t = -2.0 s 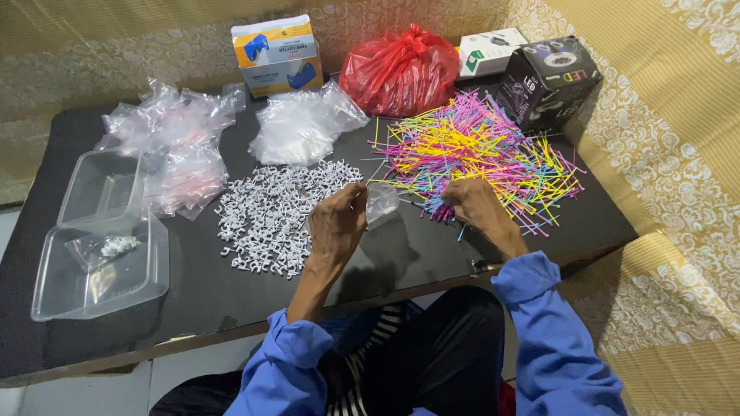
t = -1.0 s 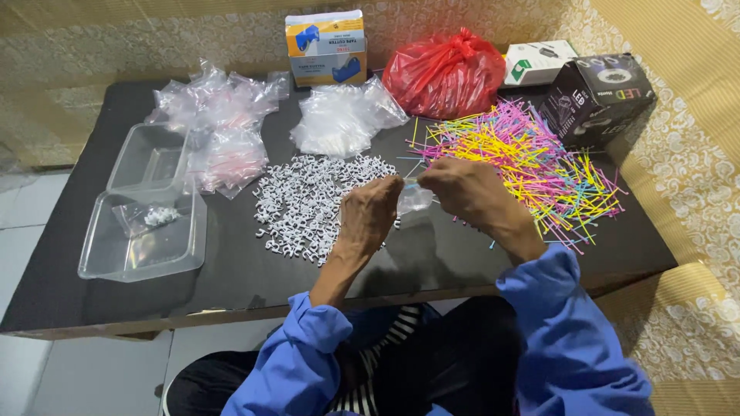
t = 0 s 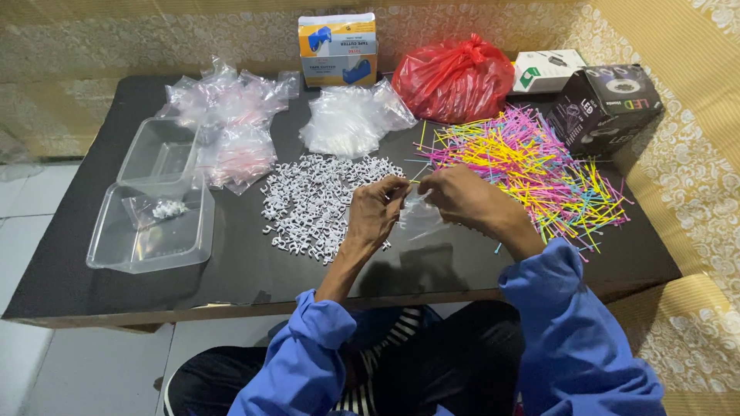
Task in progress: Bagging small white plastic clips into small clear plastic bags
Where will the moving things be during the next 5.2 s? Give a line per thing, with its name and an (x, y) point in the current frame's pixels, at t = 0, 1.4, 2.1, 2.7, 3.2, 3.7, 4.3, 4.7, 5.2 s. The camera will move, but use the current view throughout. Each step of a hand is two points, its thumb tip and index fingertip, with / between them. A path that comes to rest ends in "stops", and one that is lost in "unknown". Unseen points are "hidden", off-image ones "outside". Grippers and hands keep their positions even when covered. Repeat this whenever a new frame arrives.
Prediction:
small clear plastic bag: (417, 215) (423, 202) (427, 202) (431, 208) (431, 207) (428, 206) (427, 205) (425, 205) (420, 204)
right hand: (433, 198)/(424, 198) (461, 243)/(458, 241) (448, 187)/(451, 183) (452, 190)/(449, 185) (483, 209)/(479, 207) (486, 200)/(484, 192) (486, 191)/(481, 185) (476, 207)/(471, 199) (487, 194)/(483, 188)

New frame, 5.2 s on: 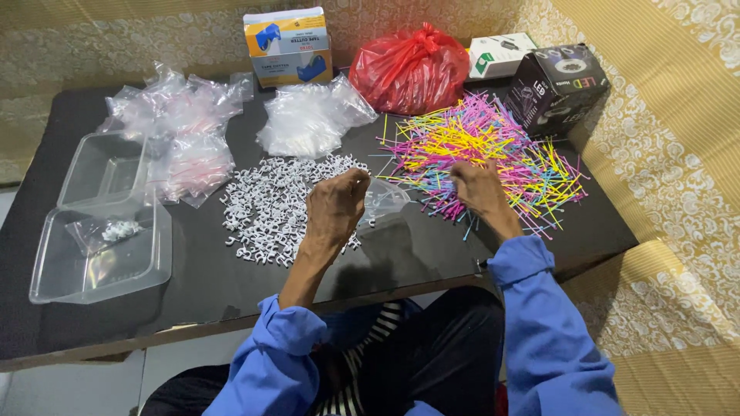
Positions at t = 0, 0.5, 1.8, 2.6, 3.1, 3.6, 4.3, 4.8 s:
right hand: (453, 181)/(449, 176) (450, 181)/(447, 170) (457, 185)/(454, 179) (439, 183)/(432, 174) (431, 163)/(417, 171) (405, 183)/(400, 183) (390, 203)/(384, 203) (450, 194)/(444, 181)

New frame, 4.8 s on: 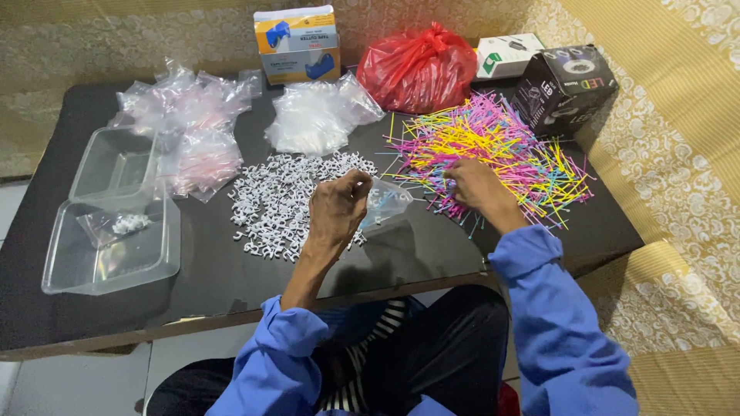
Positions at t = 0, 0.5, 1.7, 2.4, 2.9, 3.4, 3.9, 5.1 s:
left hand: (364, 184)/(368, 185) (372, 184)/(375, 186) (369, 185)/(372, 187) (366, 184)/(369, 186) (367, 184)/(370, 186) (368, 184)/(371, 185) (374, 182)/(378, 181) (385, 179)/(388, 180)
right hand: (455, 193)/(449, 179) (460, 189)/(449, 176) (458, 196)/(453, 189) (455, 202)/(451, 192) (459, 191)/(454, 185) (463, 179)/(452, 167) (430, 181)/(418, 181) (392, 218)/(389, 197)

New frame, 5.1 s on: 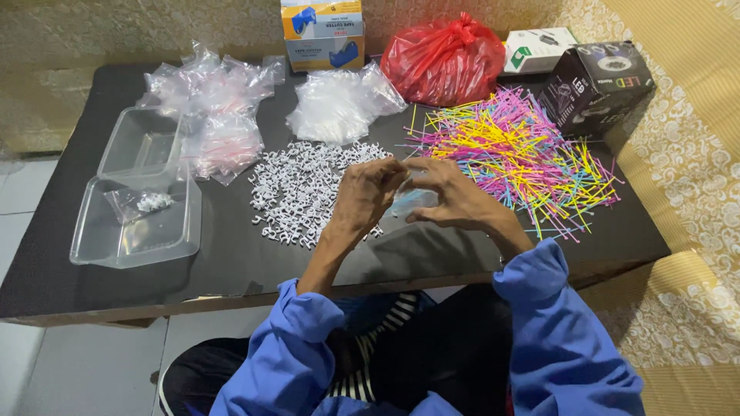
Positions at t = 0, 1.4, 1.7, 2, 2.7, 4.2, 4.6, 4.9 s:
small clear plastic bag: (412, 200) (409, 191) (401, 190) (405, 193) stops
left hand: (406, 175)/(408, 176) (397, 175)/(399, 177) (388, 174)/(388, 175) (392, 176)/(393, 179) stops
right hand: (410, 215)/(408, 193) (413, 213)/(412, 197) (473, 177)/(471, 168) (474, 197)/(469, 191) (463, 183)/(457, 171) (484, 181)/(474, 176) (481, 200)/(477, 195) (482, 192)/(478, 188)

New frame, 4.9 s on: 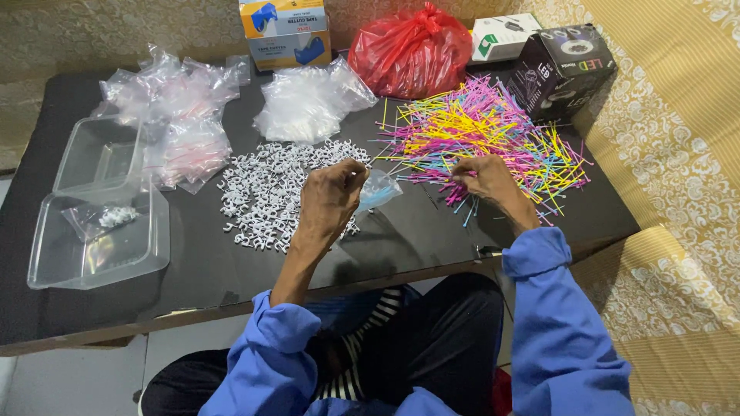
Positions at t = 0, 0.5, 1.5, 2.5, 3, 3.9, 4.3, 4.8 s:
right hand: (458, 182)/(454, 179) (453, 173)/(447, 164) (466, 183)/(461, 165) (470, 179)/(465, 177) (448, 184)/(446, 168) (455, 178)/(451, 176) (450, 171)/(445, 168) (397, 172)/(392, 174)

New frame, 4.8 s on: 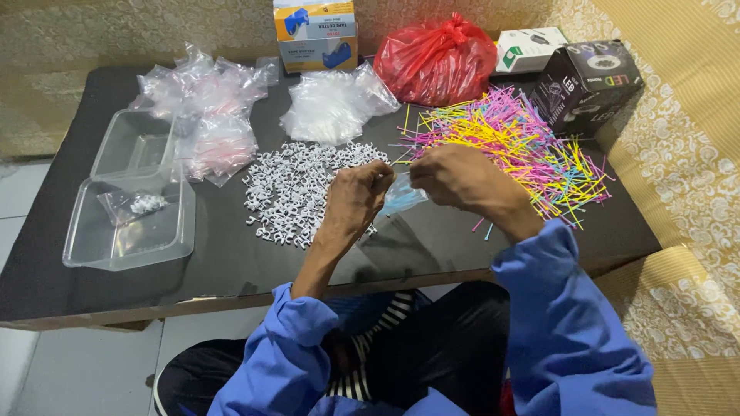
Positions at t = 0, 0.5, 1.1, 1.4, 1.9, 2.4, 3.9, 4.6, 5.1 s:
bunch of blue plastic sticks: (400, 201) (385, 204) stops
right hand: (419, 177)/(414, 179) (404, 197)/(408, 198) (456, 179)/(453, 169) (451, 182)/(457, 165) (471, 165)/(470, 154) (466, 169)/(461, 167) (463, 198)/(466, 195) (470, 188)/(462, 179) (449, 199)/(449, 189)

